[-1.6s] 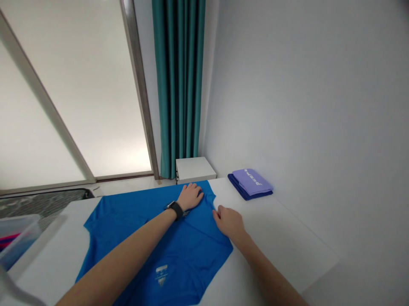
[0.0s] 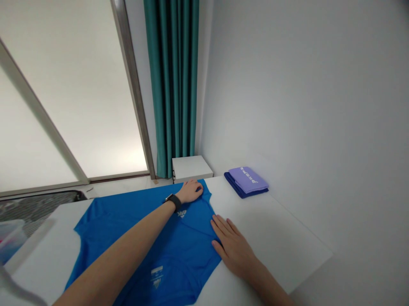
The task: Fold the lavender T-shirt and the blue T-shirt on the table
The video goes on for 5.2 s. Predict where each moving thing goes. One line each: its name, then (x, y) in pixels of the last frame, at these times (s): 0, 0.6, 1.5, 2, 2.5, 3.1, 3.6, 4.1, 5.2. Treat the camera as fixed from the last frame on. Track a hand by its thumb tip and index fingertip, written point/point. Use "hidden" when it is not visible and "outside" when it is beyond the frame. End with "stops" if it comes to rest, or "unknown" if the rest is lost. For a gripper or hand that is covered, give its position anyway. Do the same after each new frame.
blue T-shirt: (153, 233) (154, 232) (156, 225) (156, 222) (156, 230) stops
left hand: (202, 191)/(202, 191) (201, 193)/(203, 189) (202, 230)/(208, 215) (193, 216)/(195, 210) (203, 194)/(203, 191) (202, 194)/(200, 197) (201, 195)/(202, 190) (197, 198)/(200, 194) (186, 235)/(190, 223)
right hand: (215, 242)/(209, 221) (209, 210)/(202, 202) (209, 193)/(211, 195) (207, 193)/(207, 194) (205, 192)/(207, 192) (208, 195)/(203, 192) (207, 194)/(203, 191) (208, 190)/(207, 189) (201, 191)/(201, 191)

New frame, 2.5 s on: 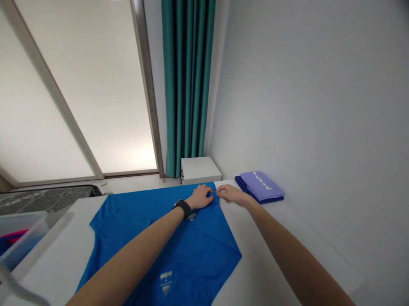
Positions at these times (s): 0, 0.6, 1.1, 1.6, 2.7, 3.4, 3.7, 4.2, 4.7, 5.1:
left hand: (213, 197)/(213, 194) (212, 198)/(210, 200) (211, 198)/(212, 194) (207, 202)/(211, 198) (195, 240)/(199, 227) (194, 219)/(197, 218) (188, 216)/(191, 215) (191, 220)/(196, 215) (205, 245)/(206, 222) (205, 244)/(206, 222)
right hand: (216, 195)/(217, 196) (219, 199)/(213, 195) (217, 197)/(213, 194) (218, 194)/(217, 193) (211, 194)/(211, 194) (213, 196)/(207, 193) (211, 195)/(206, 192) (211, 197)/(206, 191) (216, 227)/(209, 213) (216, 241)/(210, 222)

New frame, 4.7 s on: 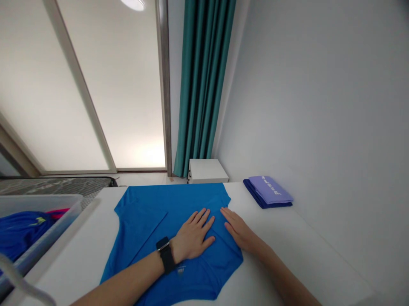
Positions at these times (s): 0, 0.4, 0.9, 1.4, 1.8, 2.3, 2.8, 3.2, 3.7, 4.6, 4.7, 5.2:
blue T-shirt: (176, 223) (175, 223) (174, 222) (175, 221) (180, 226) (177, 227) (177, 227) (176, 229) (175, 235) (174, 240) (174, 239) (173, 251)
left hand: (215, 239)/(216, 218) (215, 238)/(216, 218) (213, 237)/(215, 218) (212, 239)/(213, 217) (171, 240)/(177, 216) (155, 252)/(163, 225) (154, 253)/(163, 225) (157, 270)/(168, 238) (151, 284)/(165, 248) (147, 262)/(158, 234) (147, 262)/(157, 234) (140, 284)/(152, 249)
right hand: (225, 224)/(218, 211) (225, 237)/(219, 219) (231, 238)/(225, 219) (224, 225)/(222, 212) (195, 230)/(196, 212) (193, 245)/(194, 220) (192, 240)/(191, 220) (186, 258)/(184, 231) (185, 270)/(182, 238) (193, 246)/(192, 223) (195, 245)/(194, 222) (196, 261)/(194, 233)

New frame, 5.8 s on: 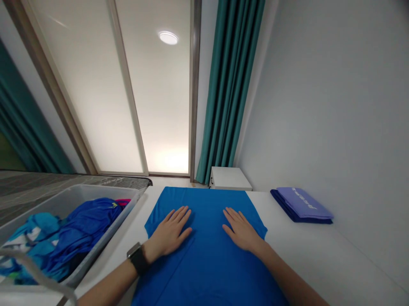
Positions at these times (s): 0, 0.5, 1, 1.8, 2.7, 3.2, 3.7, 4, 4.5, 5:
blue T-shirt: (207, 245) (205, 239) (206, 238) (206, 237) (207, 232) stops
left hand: (190, 230)/(192, 212) (178, 197)/(176, 189) (172, 195)/(170, 188) (172, 194)/(170, 188) (165, 190)/(166, 187) (167, 186)/(168, 189) (167, 185)/(166, 189) (165, 185)/(166, 187) (177, 190)/(178, 184) (190, 222)/(194, 208)
right hand: (222, 226)/(223, 212) (221, 216)/(222, 204) (221, 216)/(223, 205) (240, 200)/(243, 193) (243, 201)/(242, 194) (244, 192)/(241, 193) (244, 189)/(243, 192) (247, 192)/(245, 194) (233, 198)/(231, 194) (222, 223)/(221, 211)

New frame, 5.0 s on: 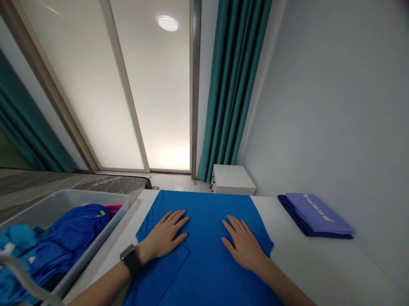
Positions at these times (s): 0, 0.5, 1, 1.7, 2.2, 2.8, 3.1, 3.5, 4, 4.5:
blue T-shirt: (205, 248) (205, 254) (205, 260) (205, 250) (206, 246) stops
left hand: (186, 234)/(191, 217) (184, 243)/(190, 224) (181, 258)/(189, 235) (170, 201)/(173, 195) (168, 191)/(169, 190) (173, 187)/(176, 185) (185, 212)/(189, 212) (176, 200)/(177, 200) (183, 207)/(178, 209) (185, 208)/(181, 210)
right hand: (222, 237)/(222, 221) (223, 247)/(222, 226) (227, 261)/(224, 237) (231, 220)/(230, 211) stops

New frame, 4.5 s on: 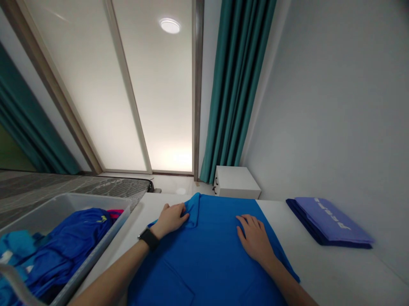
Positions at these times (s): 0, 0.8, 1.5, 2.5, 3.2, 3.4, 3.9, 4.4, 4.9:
blue T-shirt: (212, 255) (213, 255) (214, 249) (214, 249) (213, 250) (217, 249) (210, 236) (210, 237) (211, 240)
left hand: (189, 213)/(184, 214) (199, 210)/(199, 209) (201, 214)/(203, 216) (201, 214)/(204, 216) (198, 211)/(200, 210) (185, 197)/(187, 192) (165, 173)/(169, 170) (166, 175)/(167, 174) (163, 177)/(164, 178)
right hand: (239, 226)/(236, 217) (239, 225)/(235, 217) (248, 195)/(249, 199) (246, 223)/(239, 219) (247, 207)/(245, 204) (251, 201)/(247, 196) (258, 179)/(256, 179) (256, 182)/(256, 184) (257, 186)/(257, 188)

